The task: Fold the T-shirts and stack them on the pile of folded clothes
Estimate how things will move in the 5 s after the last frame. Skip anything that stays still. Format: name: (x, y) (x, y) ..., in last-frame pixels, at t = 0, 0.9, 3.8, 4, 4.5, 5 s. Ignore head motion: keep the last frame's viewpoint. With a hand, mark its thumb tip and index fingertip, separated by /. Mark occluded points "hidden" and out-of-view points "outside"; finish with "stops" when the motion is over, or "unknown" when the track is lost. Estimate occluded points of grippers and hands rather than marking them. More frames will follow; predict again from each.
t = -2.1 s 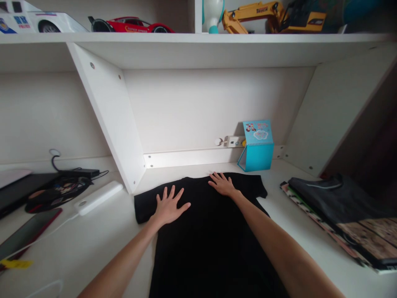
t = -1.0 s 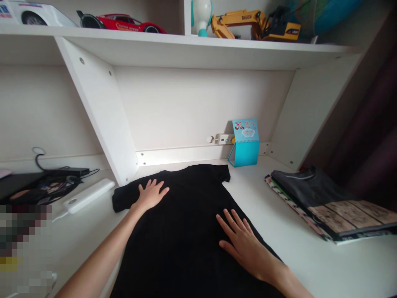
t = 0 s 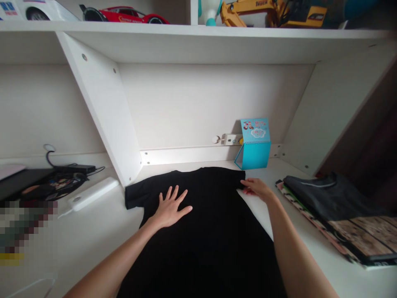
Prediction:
black printed T-shirt: (200, 228) (195, 231) (222, 234) (220, 234) (222, 236) (218, 234)
right hand: (240, 181)/(244, 185) (212, 186)/(215, 176) outside/(219, 277) outside/(186, 288) (242, 178)/(244, 179) unknown

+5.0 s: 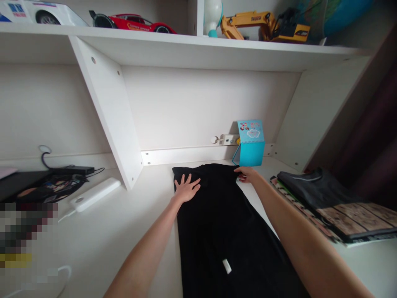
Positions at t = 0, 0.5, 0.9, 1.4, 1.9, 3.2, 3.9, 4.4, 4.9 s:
black printed T-shirt: (220, 228) (215, 230) (214, 233) (211, 235) (210, 230) (215, 235) (213, 220) (211, 210) (203, 205)
left hand: (200, 184)/(200, 179) (192, 179)/(194, 173) (190, 177)/(190, 172) (193, 174)/(191, 169) (200, 178)/(198, 170) (207, 230)/(207, 206) unknown

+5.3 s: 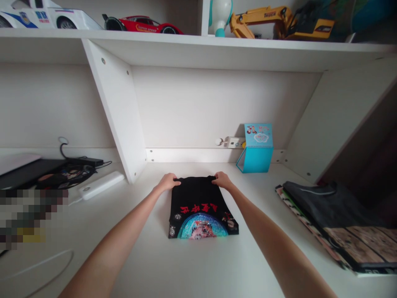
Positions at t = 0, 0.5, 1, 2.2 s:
black printed T-shirt: (201, 209) (209, 186) (207, 240) (209, 234)
left hand: (180, 184)/(177, 183) (176, 188)/(178, 179) (201, 198)/(202, 186) (178, 196)/(184, 188)
right hand: (211, 179)/(213, 178) (250, 196)/(251, 193) (215, 203)/(208, 192) (233, 255)/(238, 269)

